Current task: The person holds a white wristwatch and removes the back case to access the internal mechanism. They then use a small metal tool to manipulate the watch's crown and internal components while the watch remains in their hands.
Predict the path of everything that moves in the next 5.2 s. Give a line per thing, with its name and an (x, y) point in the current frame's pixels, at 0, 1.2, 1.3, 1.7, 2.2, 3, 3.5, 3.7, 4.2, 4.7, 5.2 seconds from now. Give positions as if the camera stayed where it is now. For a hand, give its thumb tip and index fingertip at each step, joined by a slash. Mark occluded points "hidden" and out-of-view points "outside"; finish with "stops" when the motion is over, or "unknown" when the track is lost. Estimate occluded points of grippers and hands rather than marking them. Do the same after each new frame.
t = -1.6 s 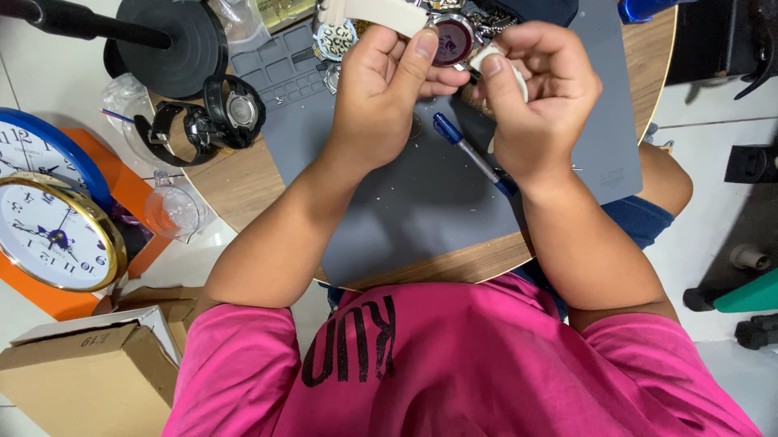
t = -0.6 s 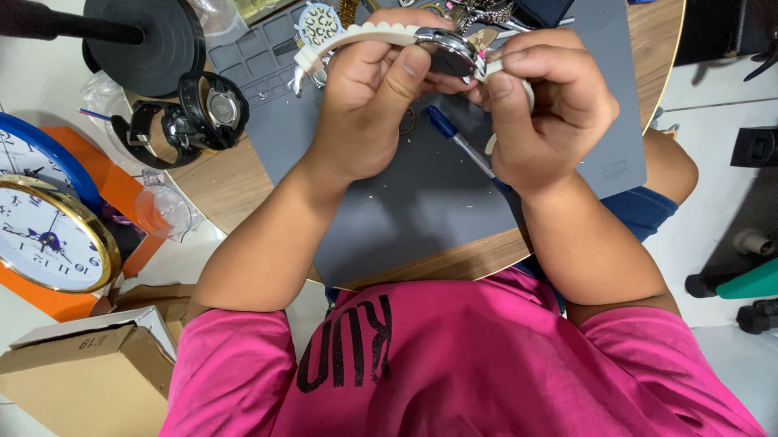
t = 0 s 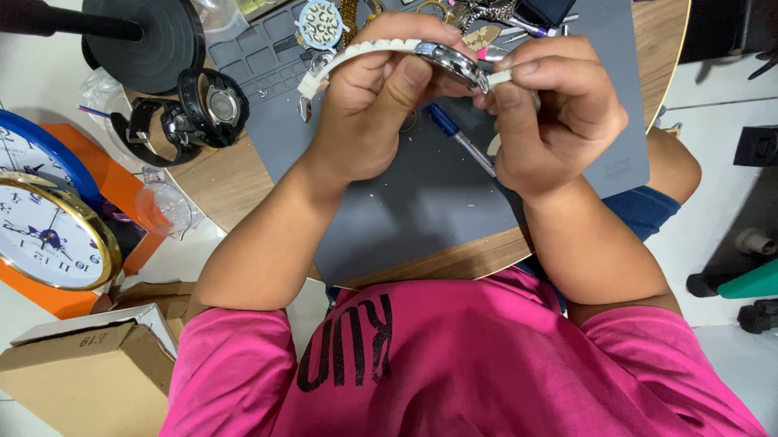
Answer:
white-strap wristwatch: (447, 64) (445, 38) (447, 37) (452, 39) (449, 39) (446, 41) (444, 41) (445, 42) (444, 44) stops
left hand: (422, 65)/(449, 36) (432, 43)/(432, 44) (432, 43)/(435, 39) (434, 49)/(434, 45) (430, 50)/(434, 45) (431, 51)/(429, 54) (428, 50)/(430, 53) (429, 52)/(430, 52) (427, 54)/(427, 55) (428, 56)/(429, 54) (423, 51)/(425, 50)
right hand: (510, 79)/(527, 75) (481, 58)/(493, 53) (483, 54)/(494, 54) (485, 53)/(498, 48) (476, 48)/(489, 51) (471, 54)/(499, 49) (474, 57)/(511, 60) (475, 59)/(499, 57) (478, 60)/(514, 53) (474, 60)/(520, 67) (466, 56)/(512, 79)

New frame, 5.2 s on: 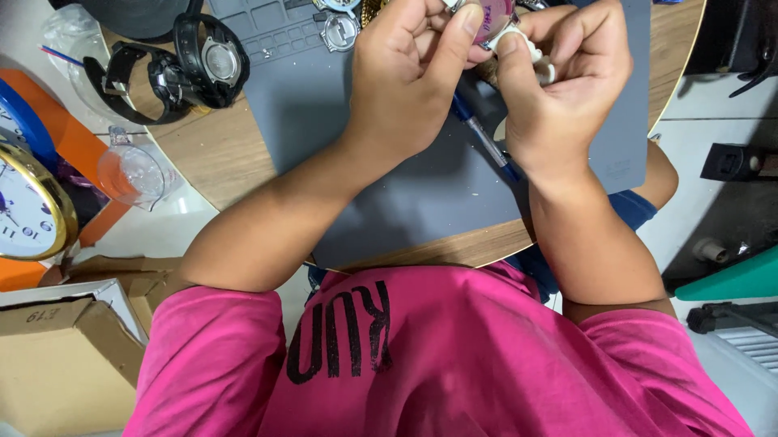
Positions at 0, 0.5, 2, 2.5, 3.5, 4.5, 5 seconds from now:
right hand: (511, 30)/(560, 58) (516, 33)/(563, 60) (510, 36)/(528, 40) stops

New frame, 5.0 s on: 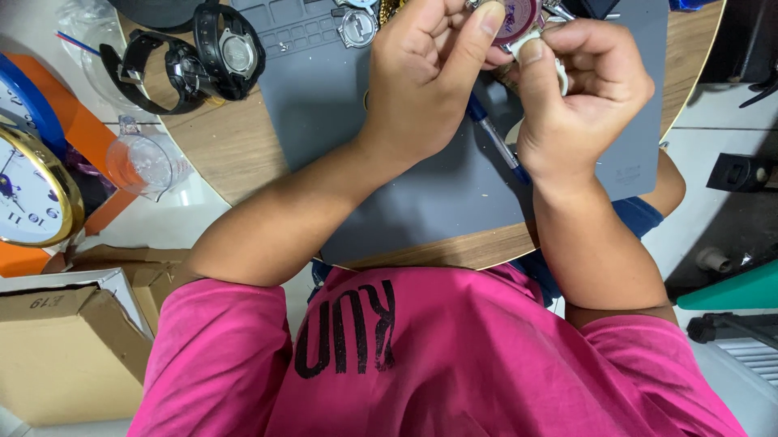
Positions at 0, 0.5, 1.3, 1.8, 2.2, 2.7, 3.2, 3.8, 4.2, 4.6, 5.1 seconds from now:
white-strap wristwatch: (513, 17) (513, 15) (511, 12) (516, 16) (511, 15) (513, 18) (501, 26) (495, 10) (495, 6) (497, 15) (498, 16)
left hand: (495, 15)/(496, 15) (495, 15)/(495, 16) (493, 9)/(487, 21) (499, 19)/(481, 35) (495, 15)/(477, 37) (497, 17)/(493, 18) (511, 38)/(502, 16) (501, 23)/(489, 11) (503, 22)/(491, 6) stops
right hand: (535, 37)/(551, 45) (533, 36)/(550, 43) (530, 32)/(543, 44) (535, 30)/(551, 40) (532, 36)/(552, 46) (535, 39)/(585, 42) (531, 47)/(548, 41) (523, 53)/(557, 30) (521, 45)/(549, 30) (518, 47)/(535, 37) (519, 42)/(531, 41)

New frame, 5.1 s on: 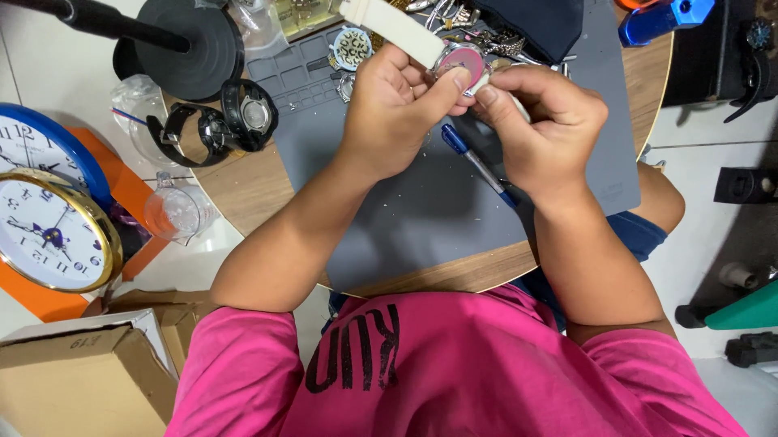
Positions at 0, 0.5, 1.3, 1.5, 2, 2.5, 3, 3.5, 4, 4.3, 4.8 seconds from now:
right hand: (482, 87)/(492, 85) (491, 80)/(505, 78) (491, 81)/(502, 75) (487, 82)/(499, 79) (487, 83)/(500, 77) (485, 83)/(512, 67) (497, 80)/(529, 65) (497, 79)/(534, 72) (507, 77)/(547, 76) (508, 85)/(553, 83) (499, 81)/(532, 66)

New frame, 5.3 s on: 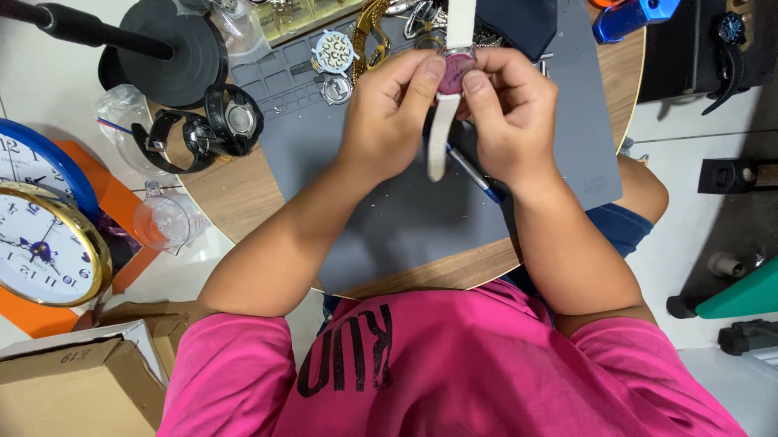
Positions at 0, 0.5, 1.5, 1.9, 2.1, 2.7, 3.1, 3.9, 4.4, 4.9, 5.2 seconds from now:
left hand: (435, 64)/(451, 72) (432, 60)/(444, 78) (427, 61)/(463, 50) (423, 56)/(462, 76) (440, 65)/(467, 69) (456, 80)/(478, 80) (440, 65)/(461, 92) (443, 67)/(467, 87) (439, 73)/(458, 33) (440, 73)/(455, 43) (446, 82)/(458, 43)
right hand: (471, 75)/(462, 67) (463, 81)/(464, 100) (467, 75)/(453, 77) (471, 74)/(457, 72) (474, 70)/(461, 68) (481, 67)/(473, 62) (479, 69)/(475, 59) (480, 68)/(482, 55) (472, 73)/(478, 43) (462, 77)/(476, 49) (462, 88)/(484, 56)

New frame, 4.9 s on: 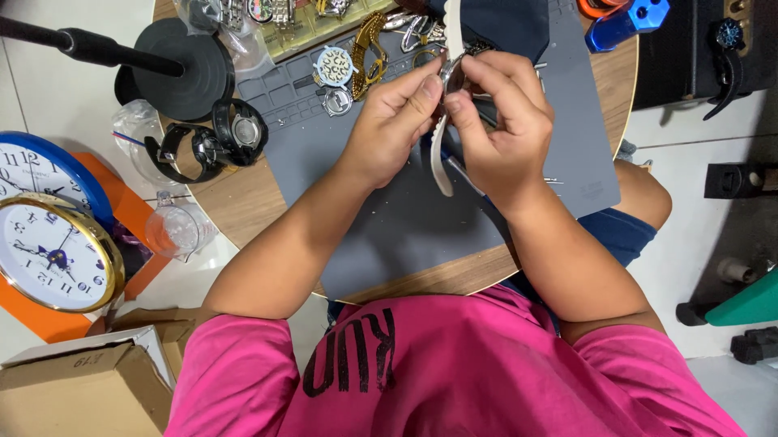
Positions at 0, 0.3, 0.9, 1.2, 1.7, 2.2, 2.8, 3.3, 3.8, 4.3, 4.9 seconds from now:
white-strap wristwatch: (451, 79) (453, 82) (458, 88) (460, 97) (457, 107) (437, 90) (401, 71) (390, 21) (404, 32) (399, 35) (399, 38)
left hand: (435, 85)/(449, 57) (441, 93)/(451, 57) (448, 101)/(458, 63) (451, 107)/(470, 74) (448, 117)/(472, 81) (424, 75)/(455, 49) (402, 80)/(415, 53) (377, 20)/outside (382, 19)/(385, 62) (380, 28)/(395, 58) (394, 45)/(394, 46)
right hand: (454, 89)/(466, 63) (455, 99)/(474, 69) (448, 108)/(491, 73) (450, 107)/(491, 86) (449, 126)/(480, 99) (471, 86)/(513, 55) (520, 106)/(540, 77) (400, 37)/(397, 23) (425, 29)/(414, 50) (424, 23)/(423, 59) (419, 21)/(419, 63)

